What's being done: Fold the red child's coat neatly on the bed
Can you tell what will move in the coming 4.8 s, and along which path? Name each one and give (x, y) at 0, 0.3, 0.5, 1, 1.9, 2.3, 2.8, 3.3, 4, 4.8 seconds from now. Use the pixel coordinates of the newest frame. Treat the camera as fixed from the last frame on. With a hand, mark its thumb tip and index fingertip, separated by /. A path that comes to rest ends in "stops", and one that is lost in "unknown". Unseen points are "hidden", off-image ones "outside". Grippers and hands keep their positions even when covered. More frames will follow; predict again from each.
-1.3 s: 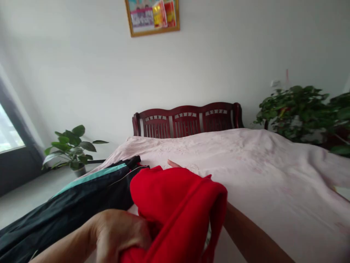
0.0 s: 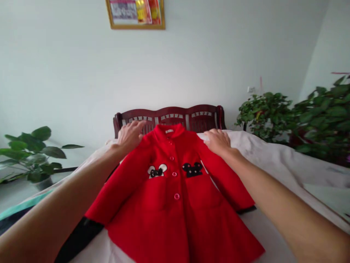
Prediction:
red child's coat: (175, 194) (177, 201) (176, 201) (179, 211) (180, 211) (179, 211) (180, 209) (180, 209) (180, 209) (180, 205)
left hand: (142, 135)/(144, 125) (130, 201)/(130, 200) (127, 207)/(129, 206) unknown
right hand: (206, 141)/(206, 135) (217, 199)/(217, 193) unknown

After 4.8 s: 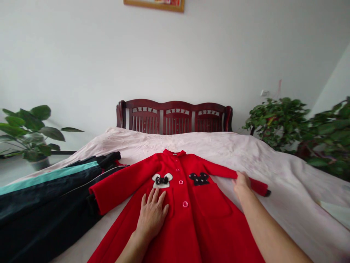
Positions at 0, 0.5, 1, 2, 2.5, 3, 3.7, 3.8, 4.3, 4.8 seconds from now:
left hand: (166, 204)/(166, 192) (166, 204)/(166, 192) (166, 203)/(165, 192) (113, 181)/(100, 175) (108, 154)/(105, 156) unknown
right hand: (237, 167)/(235, 164) (189, 173)/(182, 171) (174, 170)/(170, 161) (176, 179)/(178, 170) (176, 179)/(178, 170) (185, 176)/(181, 174) (181, 182)/(185, 173) (183, 186)/(187, 177) (206, 227)/(206, 208) (219, 239)/(216, 221)

